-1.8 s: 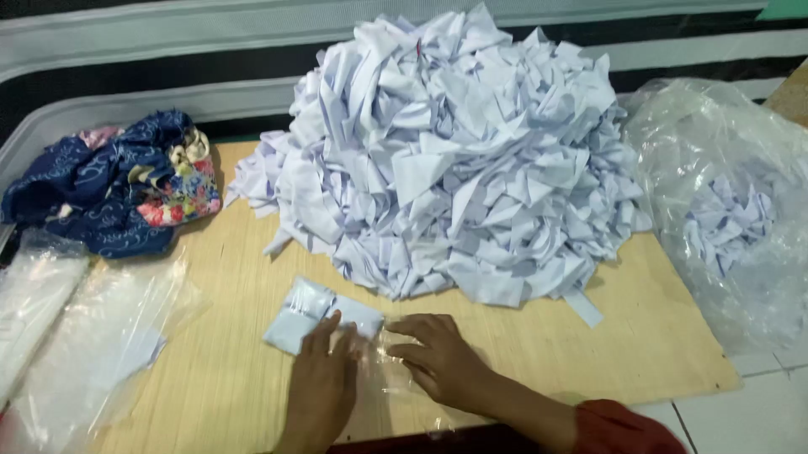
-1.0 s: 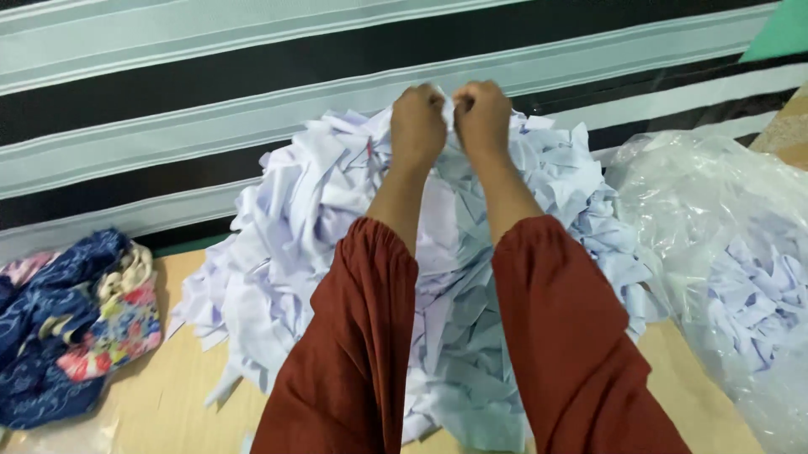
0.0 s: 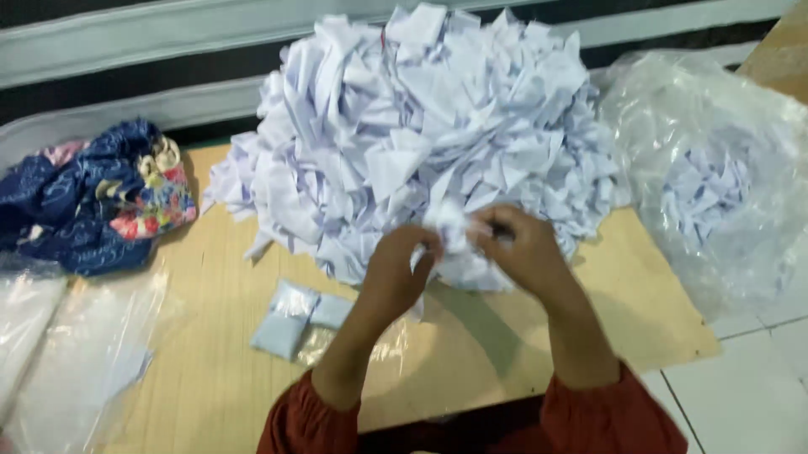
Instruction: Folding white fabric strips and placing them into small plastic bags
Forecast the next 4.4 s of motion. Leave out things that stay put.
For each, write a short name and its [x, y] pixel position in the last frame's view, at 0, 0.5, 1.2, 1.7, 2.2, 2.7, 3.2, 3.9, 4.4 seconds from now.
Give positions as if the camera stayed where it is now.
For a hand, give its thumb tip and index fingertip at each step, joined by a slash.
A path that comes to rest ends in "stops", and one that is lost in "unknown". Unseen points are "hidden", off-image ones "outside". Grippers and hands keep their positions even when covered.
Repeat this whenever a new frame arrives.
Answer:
short white fabric piece: [451, 236] [444, 309] [448, 277] [395, 323] [390, 330] [379, 326] [385, 356] [428, 352] [416, 356]
long tapered white fabric strip: [451, 236] [458, 303] [476, 275] [437, 311] [430, 300] [475, 262] [508, 272] stops
small clear plastic bag with folded white fabric: [316, 328] [316, 328] [316, 328] [316, 328] [316, 328] [316, 328] [316, 328] [316, 328] [287, 316]
left hand: [432, 253]/[439, 242] [413, 337]/[421, 333] [335, 319]/[338, 310] [335, 341]/[323, 324] [349, 356]/[338, 340] [332, 366]/[334, 360] [330, 394]/[347, 388] [351, 399]/[382, 396] [376, 368]/[369, 319]
right hand: [473, 236]/[475, 223] [485, 310]/[484, 301] [556, 251]/[553, 249] [495, 315]/[490, 303] [443, 315]/[444, 294] [539, 239]/[530, 235] [437, 348]/[411, 324] [574, 368]/[537, 350] [454, 385]/[447, 376]

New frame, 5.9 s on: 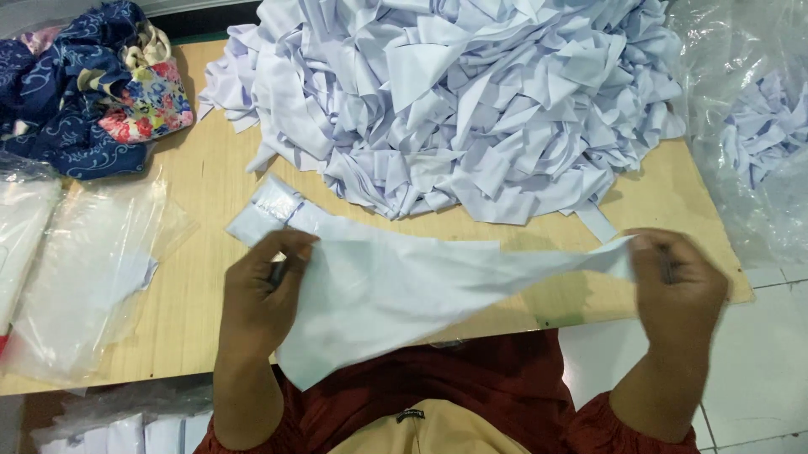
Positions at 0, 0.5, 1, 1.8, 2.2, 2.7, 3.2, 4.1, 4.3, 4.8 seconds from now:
short white fabric piece: [404, 240] [404, 240] [404, 240] [404, 240] [404, 240] [404, 240] [419, 264] [380, 256] [389, 256] [376, 260]
long tapered white fabric strip: [410, 288] [416, 291] [412, 301] [434, 287] [436, 286] [438, 282] [443, 278] [433, 287] [422, 282] [400, 283]
left hand: [298, 255]/[312, 248] [322, 275]/[317, 252] [323, 277]/[317, 254] [304, 267]/[297, 264] [328, 259]/[317, 260] [323, 239]/[320, 236] [389, 294]/[391, 284] [416, 296]/[419, 288] [468, 339]/[450, 284] [343, 287]/[335, 276]
right hand: [644, 244]/[630, 238] [491, 251]/[500, 244] [542, 254]/[545, 241] [607, 284]/[608, 285] [540, 271]/[550, 263] [546, 277]/[554, 274] [521, 263]/[527, 259] [543, 301]/[546, 280] [510, 302]/[511, 297] [470, 280]/[462, 275]

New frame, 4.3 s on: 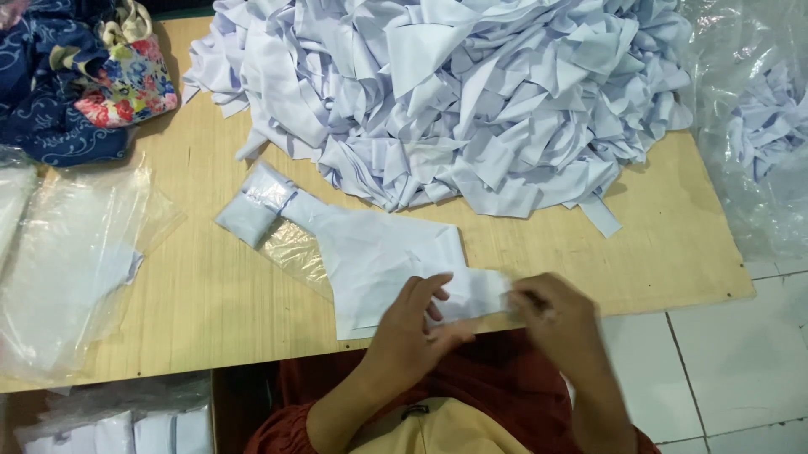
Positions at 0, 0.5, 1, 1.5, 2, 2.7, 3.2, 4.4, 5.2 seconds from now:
long tapered white fabric strip: [423, 277] [400, 279] [399, 277] [415, 266] stops
left hand: [470, 336]/[452, 279] [340, 282]/[332, 270] [343, 290]/[350, 270] [407, 257]/[399, 238] [358, 274]/[352, 251] [337, 246]/[348, 234] [318, 258]/[328, 243] [359, 271]/[357, 253] [344, 307]/[338, 314]
right hand: [512, 298]/[513, 293] [472, 275]/[464, 270] [448, 296]/[449, 280] [416, 343]/[408, 300] [445, 322]/[472, 332] [468, 325]/[465, 305] [456, 322]/[464, 281] [486, 298]/[482, 268] [479, 270]/[489, 268]

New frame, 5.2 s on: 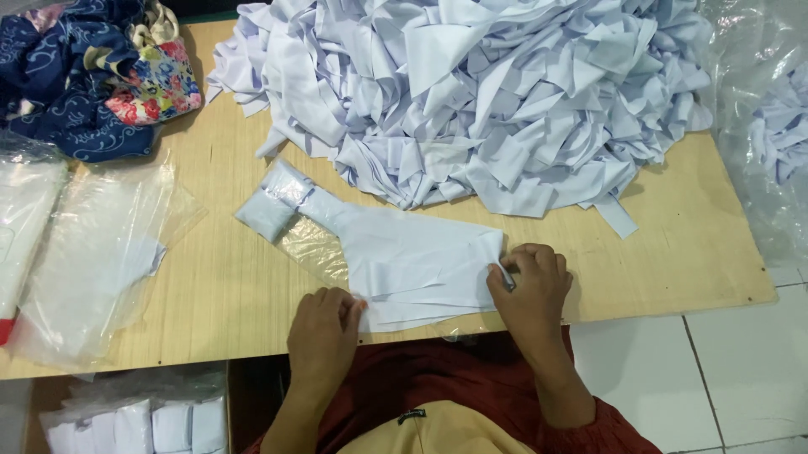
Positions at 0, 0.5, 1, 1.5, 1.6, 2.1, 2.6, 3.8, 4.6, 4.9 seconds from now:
short white fabric piece: [423, 265] [429, 264] [431, 265] [420, 266] [410, 265] [414, 265] [415, 265] [409, 267] [455, 260] [460, 265]
long tapered white fabric strip: [425, 271] [432, 270] [434, 270] [422, 269] [415, 267] [427, 267] [432, 268] [419, 268] [458, 260] [463, 265]
left hand: [360, 305]/[353, 312] [390, 298]/[391, 284] [390, 299]/[398, 285] [383, 293]/[383, 282] [395, 284]/[396, 276] [419, 266]/[410, 264] [438, 263]/[426, 267] [395, 268]/[387, 267] [434, 292]/[443, 277] [438, 295]/[442, 279]
right hand: [494, 271]/[504, 270] [502, 256]/[505, 262] [510, 272]/[522, 271] [481, 264]/[486, 247] [441, 272]/[452, 245] [480, 278]/[484, 279] [469, 275]/[475, 277] [446, 270]/[459, 276] [452, 274]/[464, 257] [479, 268]/[474, 259]

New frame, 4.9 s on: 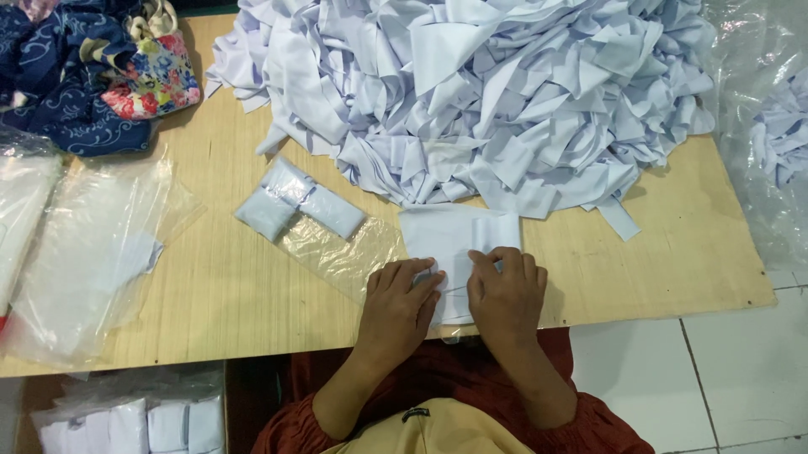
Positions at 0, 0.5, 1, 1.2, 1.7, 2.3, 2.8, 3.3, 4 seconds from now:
short white fabric piece: [460, 262] [464, 263] [453, 262] [443, 259] [441, 265] [438, 265] [437, 267] [437, 269] [434, 261]
long tapered white fabric strip: [463, 262] [473, 263] [466, 262] [454, 255] [443, 265] [439, 265] [439, 267] [438, 269] [435, 260]
left hand: [438, 293]/[442, 276] [438, 291]/[444, 275] [490, 237]/[477, 233] [464, 238]/[452, 233] [432, 256]/[410, 221] [407, 254]/[403, 247] [398, 253]/[400, 246] [399, 256]/[401, 245] [386, 251]/[391, 243]
right hand: [479, 266]/[474, 256] [538, 276]/[540, 269] [502, 272]/[505, 271] [458, 286]/[461, 274] [474, 273]/[467, 264] [463, 275]/[463, 261] [467, 276]/[464, 266] [464, 275]/[463, 275] [422, 269]/[428, 256]

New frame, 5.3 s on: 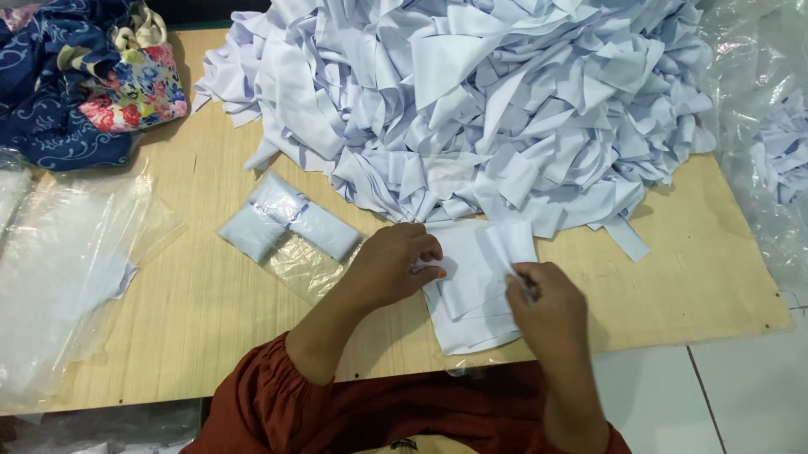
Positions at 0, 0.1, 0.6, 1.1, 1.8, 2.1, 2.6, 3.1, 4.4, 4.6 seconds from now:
short white fabric piece: [477, 284] [480, 284] [507, 278] [507, 280] [480, 273] [479, 271] [482, 273] [483, 284] [454, 288] [456, 291]
long tapered white fabric strip: [480, 280] [484, 279] [512, 273] [513, 275] [480, 270] [479, 269] [482, 271] [483, 282] [454, 288] [456, 291]
left hand: [436, 273]/[437, 261] [436, 271]/[437, 261] [440, 274]/[436, 258] [434, 266]/[438, 253] [438, 273]/[449, 254] [424, 250]/[440, 259] [422, 247]/[435, 252] [449, 290]/[451, 285] [426, 300]/[452, 297] [429, 314]/[450, 309]
right hand: [508, 280]/[513, 272] [538, 273]/[540, 264] [601, 269]/[598, 263] [590, 269]/[598, 264] [475, 284]/[468, 278] [462, 297]/[455, 289] [471, 303]/[454, 287] [512, 295]/[527, 287] [484, 320]/[466, 312] [486, 321]/[472, 314]

